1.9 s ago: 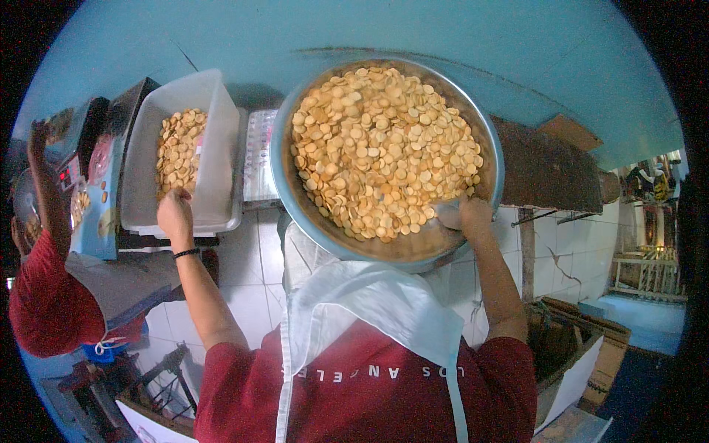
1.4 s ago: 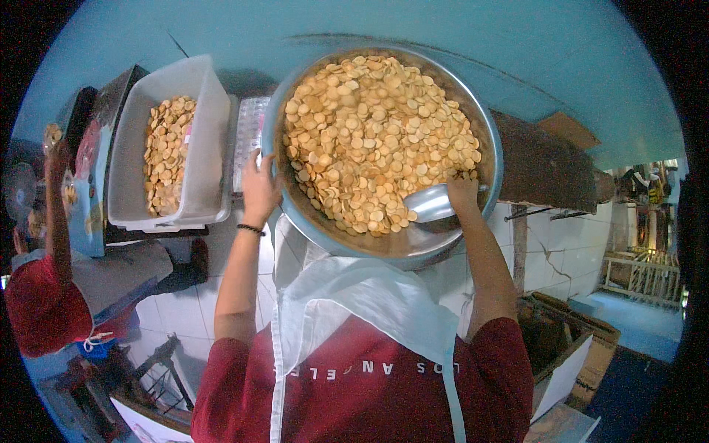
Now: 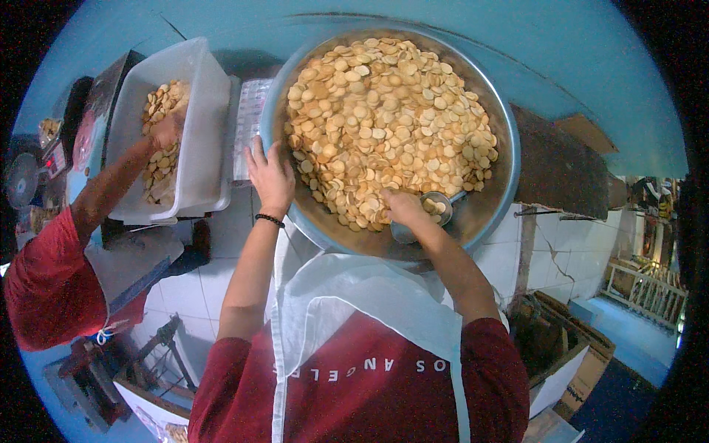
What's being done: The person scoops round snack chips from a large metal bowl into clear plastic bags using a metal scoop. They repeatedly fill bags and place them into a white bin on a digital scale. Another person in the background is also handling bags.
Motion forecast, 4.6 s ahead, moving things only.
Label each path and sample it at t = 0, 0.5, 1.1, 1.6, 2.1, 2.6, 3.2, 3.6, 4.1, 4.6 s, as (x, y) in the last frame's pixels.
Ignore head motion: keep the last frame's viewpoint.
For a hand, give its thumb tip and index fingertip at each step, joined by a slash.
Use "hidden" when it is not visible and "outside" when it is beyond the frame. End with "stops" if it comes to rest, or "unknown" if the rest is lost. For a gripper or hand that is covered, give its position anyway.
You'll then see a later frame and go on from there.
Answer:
handful of dark brown chips: hidden hidden (396, 209) (371, 204) (318, 191) (318, 185) (320, 190) (321, 181) (317, 191) (318, 193)
left hand: (283, 162)/(277, 143) (282, 162)/(278, 143) (285, 161)/(283, 146) (366, 175)/(387, 194) (310, 172)/(332, 175) (298, 166)/(328, 166) (311, 173)/(332, 175) (302, 167)/(327, 168) (306, 170)/(326, 175) (310, 172)/(332, 177)
right hand: (386, 212)/(388, 199) (388, 206)/(390, 205) (383, 192)/(383, 195) (384, 204)/(391, 193) (351, 152)/(350, 146) (361, 149)/(363, 143) (316, 144)/(314, 141) (340, 163)/(339, 145) (355, 212)/(348, 193) (334, 138)/(338, 132)

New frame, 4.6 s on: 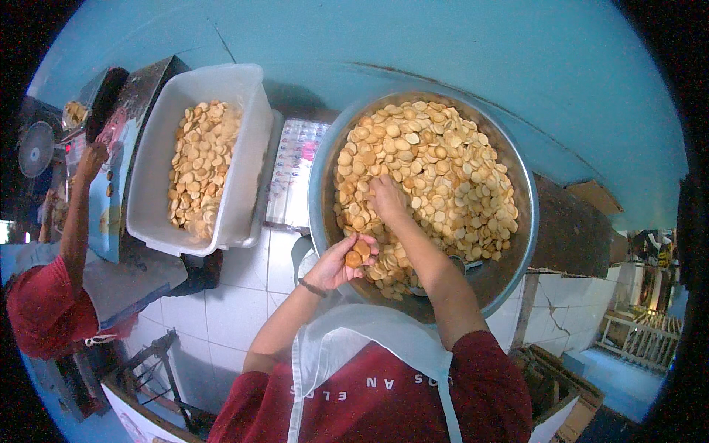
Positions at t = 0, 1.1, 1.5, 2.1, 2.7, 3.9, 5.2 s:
metal scoop: (452, 269) (452, 269) (452, 269) (452, 269) (452, 269) (452, 269) (421, 285)
left hand: (352, 233)/(372, 240) (345, 226)/(370, 232) (349, 229)/(366, 239) (349, 228)/(366, 238) (351, 228)/(367, 237) (350, 228)/(369, 233) (336, 223)/(354, 230)
right hand: (371, 196)/(375, 190) (381, 199)/(385, 191) (402, 196)/(408, 181) (413, 169)/(414, 157) (406, 189)/(407, 184) (399, 207)/(401, 199) (445, 287)/(443, 273)

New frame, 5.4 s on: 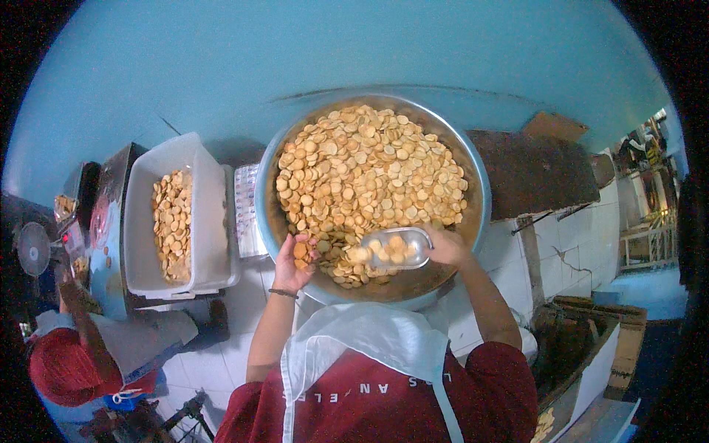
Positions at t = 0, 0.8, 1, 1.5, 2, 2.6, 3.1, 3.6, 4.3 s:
metal scoop: (395, 248) (384, 202) (446, 160) (433, 208) (404, 185) (384, 255) (394, 168) (406, 234) (394, 168)
right hand: (424, 250)/(422, 227) (407, 226)/(409, 196) (459, 188)/(465, 165) (426, 226)/(446, 211) (427, 209)/(432, 180) (396, 247)/(395, 249) (422, 178)/(426, 158) (423, 226)/(423, 218) (424, 183)/(428, 157)

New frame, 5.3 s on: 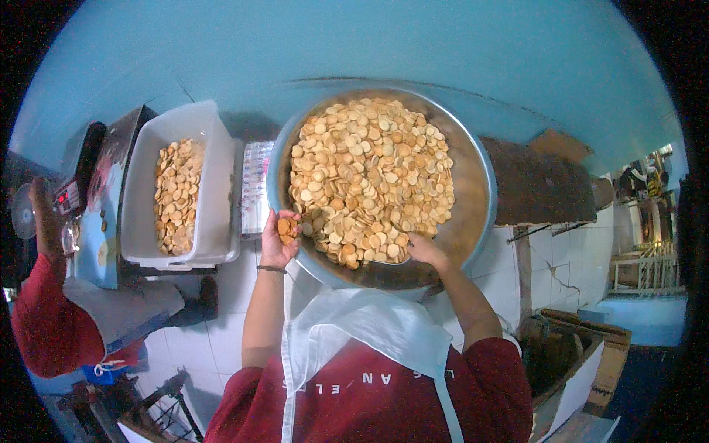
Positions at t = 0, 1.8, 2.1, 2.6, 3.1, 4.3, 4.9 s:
metal scoop: (385, 250) (413, 249) stops
handful of pale chips: hidden hidden hidden (405, 160) (313, 262) (291, 254) (299, 260)
left hand: (269, 209)/(289, 214) (367, 318)/(380, 303) (338, 308)/(344, 300) (327, 251)/(333, 248) (304, 245)/(318, 249) (274, 242)/(291, 242) (283, 244)/(302, 247)
right hand: (408, 245)/(407, 237) (498, 290)/(508, 287) (417, 191)/(420, 183) (400, 165)/(402, 156) (342, 222)/(339, 212) (321, 225)/(318, 215) (334, 216)/(335, 208)

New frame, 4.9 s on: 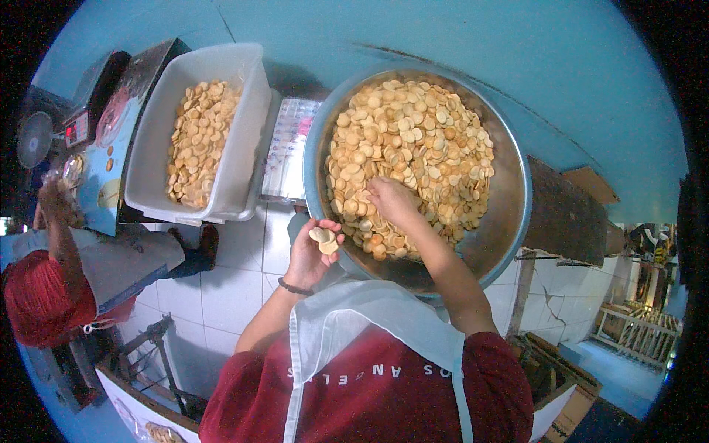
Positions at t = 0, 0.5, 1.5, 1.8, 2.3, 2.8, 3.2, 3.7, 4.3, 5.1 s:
metal scoop: (445, 255) (445, 255) (389, 239) (411, 183) (474, 200) (409, 213) (468, 187) (431, 247) (416, 252) (416, 252)
handful of pale chips: (323, 239) (334, 237) (340, 229) (337, 226) (337, 224) (338, 225) (336, 224) (336, 228) (306, 230) (343, 220)
left hand: (310, 219)/(330, 226) (313, 216)/(336, 222) (332, 209)/(350, 213) (330, 205)/(347, 211) (331, 205)/(347, 210) (330, 204)/(346, 210) (329, 205)/(343, 211) (329, 209)/(342, 215) (298, 211)/(309, 217) (332, 200)/(351, 200)
right hand: (368, 197)/(370, 189) (367, 217)/(372, 204) (403, 239)/(402, 243) (421, 190)/(423, 189) (495, 213)/(502, 199) (415, 214)/(415, 218) (459, 192)/(473, 181) (460, 242)/(461, 238) (367, 190)/(366, 181) (372, 212)/(367, 198)

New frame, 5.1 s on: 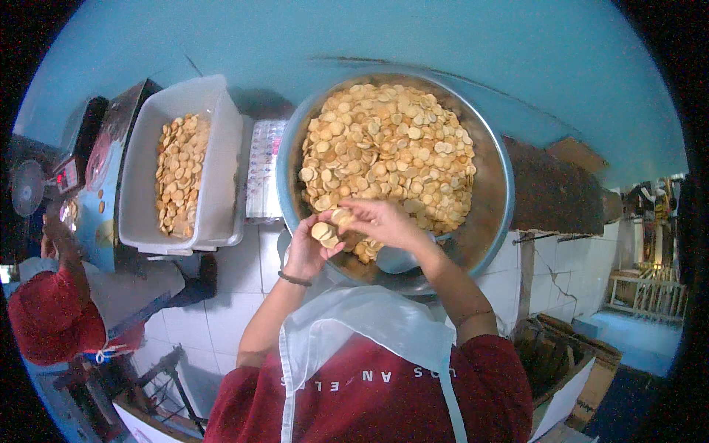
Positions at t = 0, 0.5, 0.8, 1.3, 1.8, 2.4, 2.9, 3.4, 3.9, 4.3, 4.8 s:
handful of pale chips: (326, 234) (345, 230) (347, 231) (348, 236) (344, 238) (346, 235) (319, 249) (367, 252) (419, 254) (524, 303) outside
left hand: (312, 216)/(331, 214) (334, 214)/(349, 215) (335, 214)/(353, 214) (337, 218)/(354, 219) (334, 220)/(349, 223) (334, 218)/(350, 218) (307, 227)/(321, 223) (367, 242)/(367, 228) (385, 218)/(389, 201) (358, 214)/(359, 208) (392, 191)/(399, 188)
right hand: (352, 223)/(345, 209) (367, 219)/(363, 213) (370, 220)/(367, 215) (378, 211)/(380, 203) (417, 188)/(418, 180) (367, 218)/(368, 208) (374, 211)/(378, 202) (364, 223)/(349, 220) (440, 239)/(423, 235) (537, 307)/(536, 291) outside

